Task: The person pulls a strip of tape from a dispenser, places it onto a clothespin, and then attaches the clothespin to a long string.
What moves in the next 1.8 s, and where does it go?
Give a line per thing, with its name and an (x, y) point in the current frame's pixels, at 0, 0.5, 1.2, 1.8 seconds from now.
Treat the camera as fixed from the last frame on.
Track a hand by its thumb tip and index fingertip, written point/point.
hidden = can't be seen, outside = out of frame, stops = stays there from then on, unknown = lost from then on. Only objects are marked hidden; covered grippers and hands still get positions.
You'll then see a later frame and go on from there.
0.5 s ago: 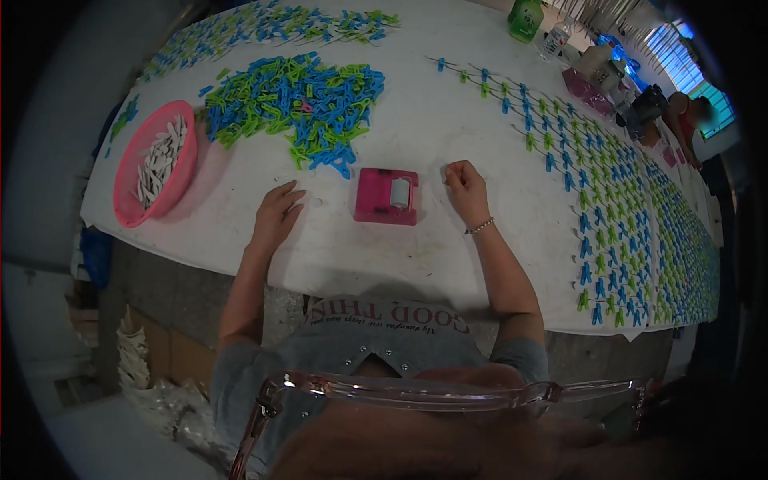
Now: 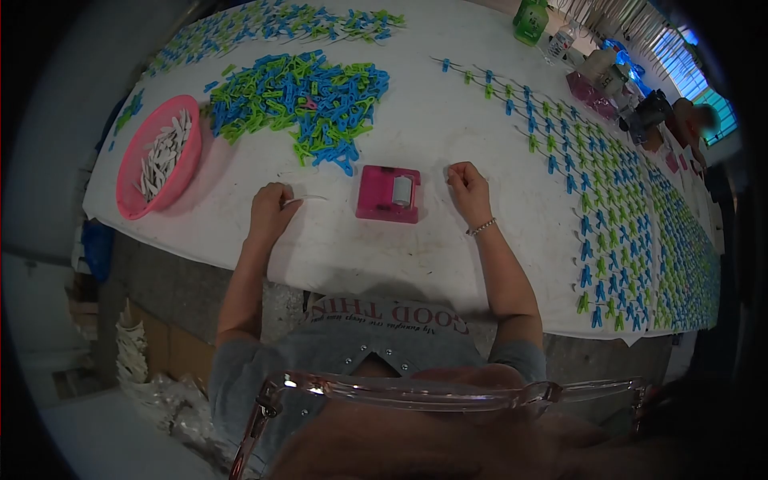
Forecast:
strip of translucent white tape: (308, 198) (343, 145) (390, 185) (418, 182)
left hand: (295, 203)/(288, 196) (344, 150)/(347, 140) (371, 179)/(376, 173) (397, 189)/(395, 184)
right hand: (451, 172)/(451, 173) (420, 162)/(419, 153) (405, 188)/(401, 180) (433, 182)/(428, 172)

